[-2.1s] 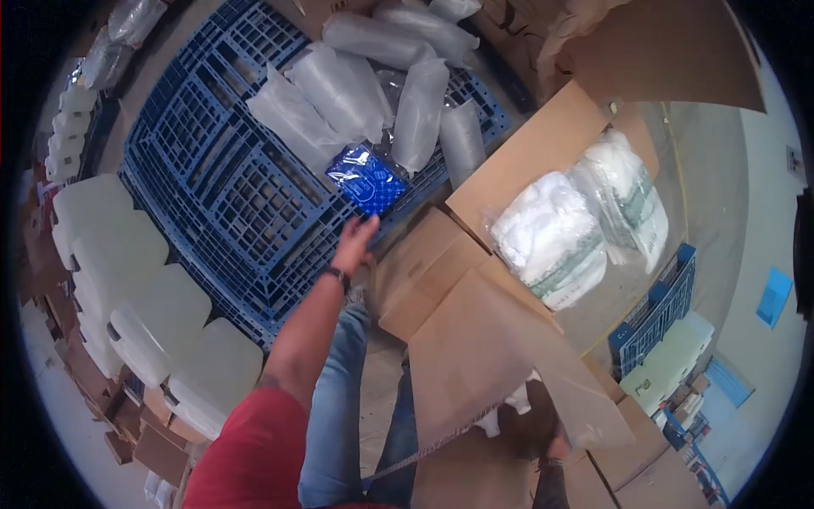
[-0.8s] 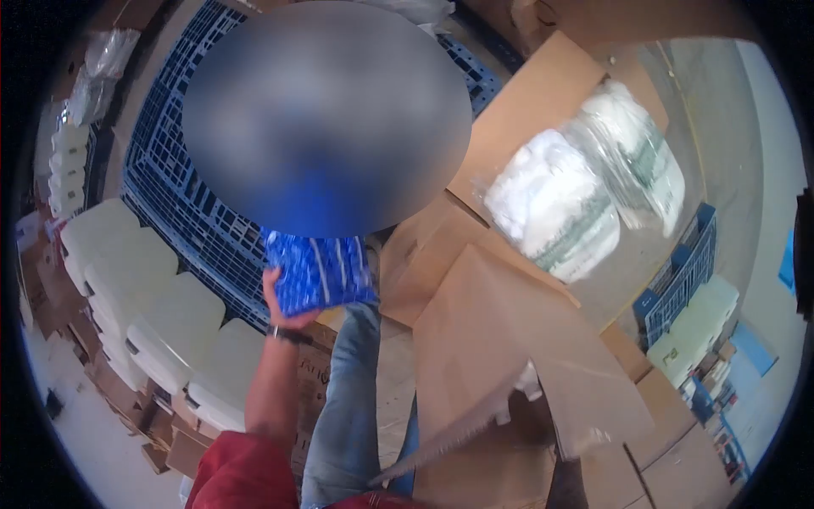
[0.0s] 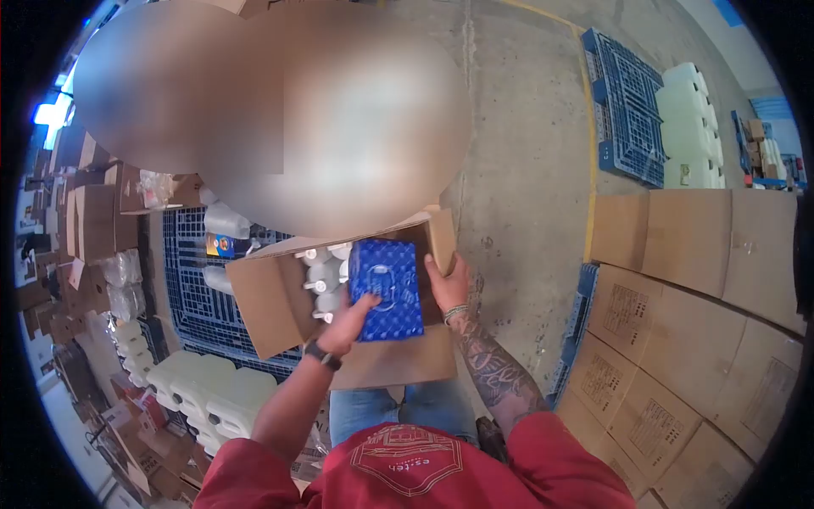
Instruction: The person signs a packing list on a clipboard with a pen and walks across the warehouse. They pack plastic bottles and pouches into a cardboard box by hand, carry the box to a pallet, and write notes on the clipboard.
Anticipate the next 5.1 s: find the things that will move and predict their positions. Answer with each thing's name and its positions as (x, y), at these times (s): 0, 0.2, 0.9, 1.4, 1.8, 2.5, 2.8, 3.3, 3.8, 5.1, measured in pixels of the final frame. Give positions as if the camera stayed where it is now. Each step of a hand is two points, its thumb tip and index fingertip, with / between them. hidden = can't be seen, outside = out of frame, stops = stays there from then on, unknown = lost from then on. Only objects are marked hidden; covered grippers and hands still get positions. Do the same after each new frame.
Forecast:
bunch of blue foil pouches: (385, 289) (404, 267) (405, 259) (393, 273) (566, 290) (706, 106) outside hidden hidden hidden
open cardboard box of white bottles: (356, 299) (365, 294) (370, 290) (367, 287) (498, 286) (699, 107) (675, 7) outside hidden hidden
left hand: (373, 299)/(369, 285) (408, 277)/(374, 263) (340, 310)/(307, 289) (281, 329)/(282, 319) (356, 382)/(344, 374) (673, 81)/(648, 86) outside unknown
right hand: (429, 261)/(456, 253) (436, 265)/(459, 256) (477, 269)/(475, 269) (454, 294)/(469, 293) (634, 267)/(633, 267) (744, 168)/(739, 166) (735, 82)/(733, 87) unknown

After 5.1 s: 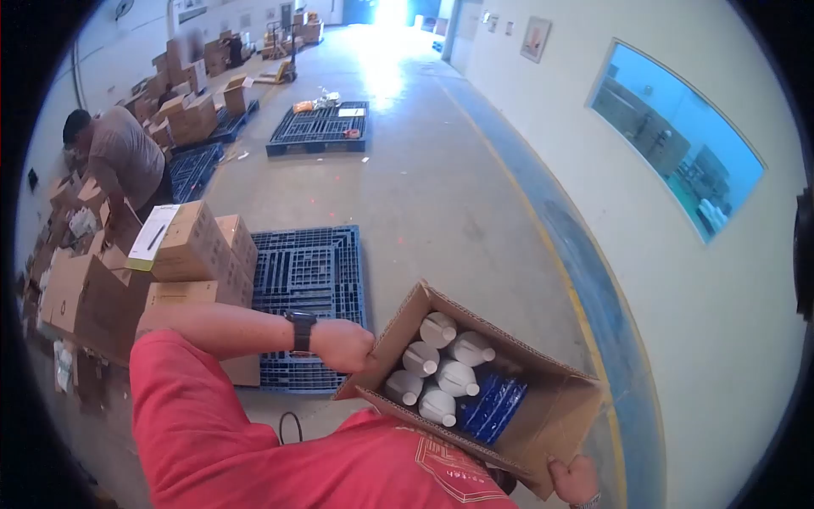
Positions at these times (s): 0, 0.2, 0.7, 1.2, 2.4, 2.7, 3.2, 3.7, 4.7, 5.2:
bunch of blue foil pouches: (491, 407) (510, 318) (509, 182) (477, 115) (427, 50) (417, 49) (392, 63) (366, 83) hidden hidden
open cardboard box of white bottles: (473, 392) (500, 297) (500, 168) (469, 105) (421, 45) (411, 45) (385, 60) (362, 79) (361, 71) hidden
left hand: (372, 370)/(350, 364) (412, 294)/(392, 296) (437, 164)/(424, 168) (431, 115)/(421, 121) (402, 48)/(397, 50) (393, 47)/(388, 50) (369, 66)/(367, 70) (347, 80)/(345, 83) (377, 70)/(377, 74) unknown
right hand: (550, 467)/(558, 473) (575, 360)/(578, 364) (556, 213)/(563, 225) (516, 128)/(523, 134) (452, 55)/(455, 58) (441, 52)/(443, 54) (407, 62)/(412, 64) (383, 85)/(387, 87) (396, 54)/(397, 56) unknown

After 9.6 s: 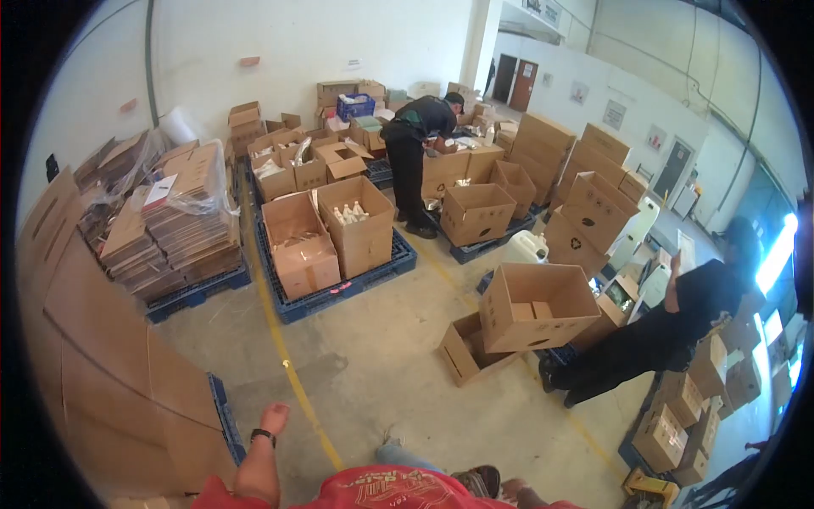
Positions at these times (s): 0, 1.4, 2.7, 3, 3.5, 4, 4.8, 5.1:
left hand: (287, 410)/(288, 412) (372, 230)/(370, 234) (349, 138)/(345, 144) (335, 138)/(332, 142) (325, 135)/(323, 139) (358, 119)/(357, 122) (356, 116)/(358, 120) (351, 118)/(353, 119)
right hand: (496, 490)/(498, 491) (457, 148)/(457, 148) (406, 105)/(409, 103) (406, 106)/(412, 107) (388, 106)/(392, 109) (373, 110)/(380, 113) (370, 114)/(374, 116) (354, 109)/(355, 112)

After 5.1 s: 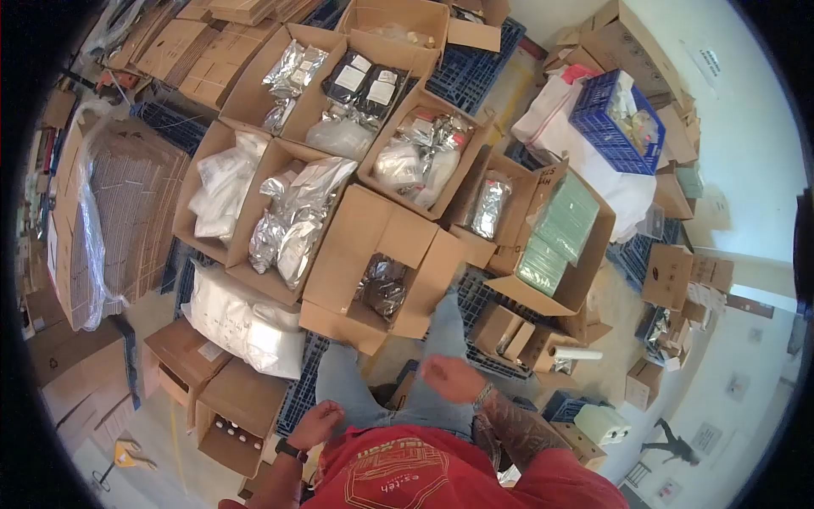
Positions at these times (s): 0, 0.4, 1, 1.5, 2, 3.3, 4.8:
silver foil pouch with red and white labels: (421, 126) (421, 126) (421, 126) (417, 125) (419, 119) (412, 135) (391, 161)
left hand: (342, 417)/(343, 421) (375, 367)/(374, 368) (391, 172)/(385, 159) (396, 167)/(391, 155) (392, 175)/(389, 164) (378, 196)/(375, 188) (379, 197)/(375, 190)
right hand: (428, 376)/(431, 372) (454, 238)/(455, 239) (422, 161)/(427, 163) (422, 141)/(427, 154) (431, 125)/(427, 132) (411, 150)/(411, 159) (398, 179)/(408, 187)

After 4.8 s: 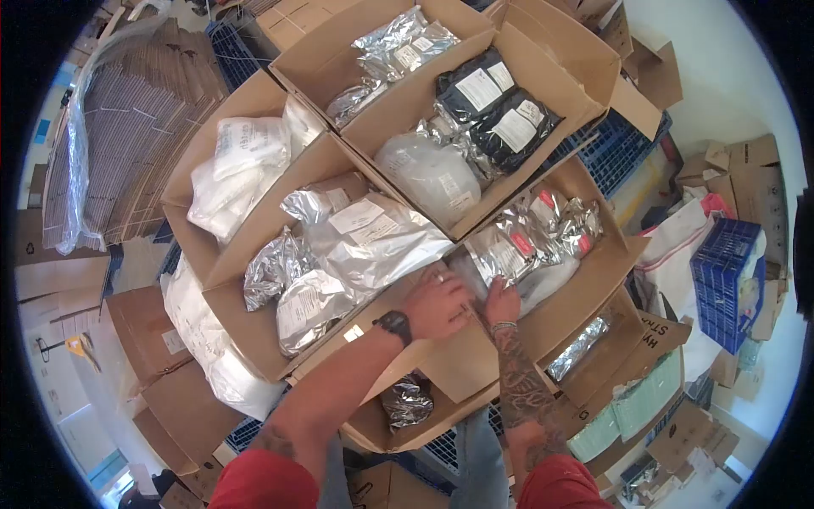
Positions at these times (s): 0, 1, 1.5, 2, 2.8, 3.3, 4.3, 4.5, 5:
silver foil pouch with white label: (473, 158) (473, 158) (473, 158) (473, 158) (447, 151) (492, 129) (599, 258) (584, 222) (494, 147)
left hand: (467, 318)/(465, 301) (357, 123)/(347, 121) (356, 128)/(352, 117) (356, 128)/(354, 116) (354, 130)/(351, 118) (356, 127)/(349, 119) (390, 161)/(384, 120) (381, 139)/(366, 103) (381, 120)/(354, 109)
right hand: (497, 278)/(501, 290) (495, 280)/(503, 293) (464, 145)/(473, 146) (416, 168)/(428, 167) (454, 166)/(456, 162) (507, 128)/(516, 134) (646, 256)/(635, 272) (616, 215)/(617, 240) (513, 150)/(516, 150)

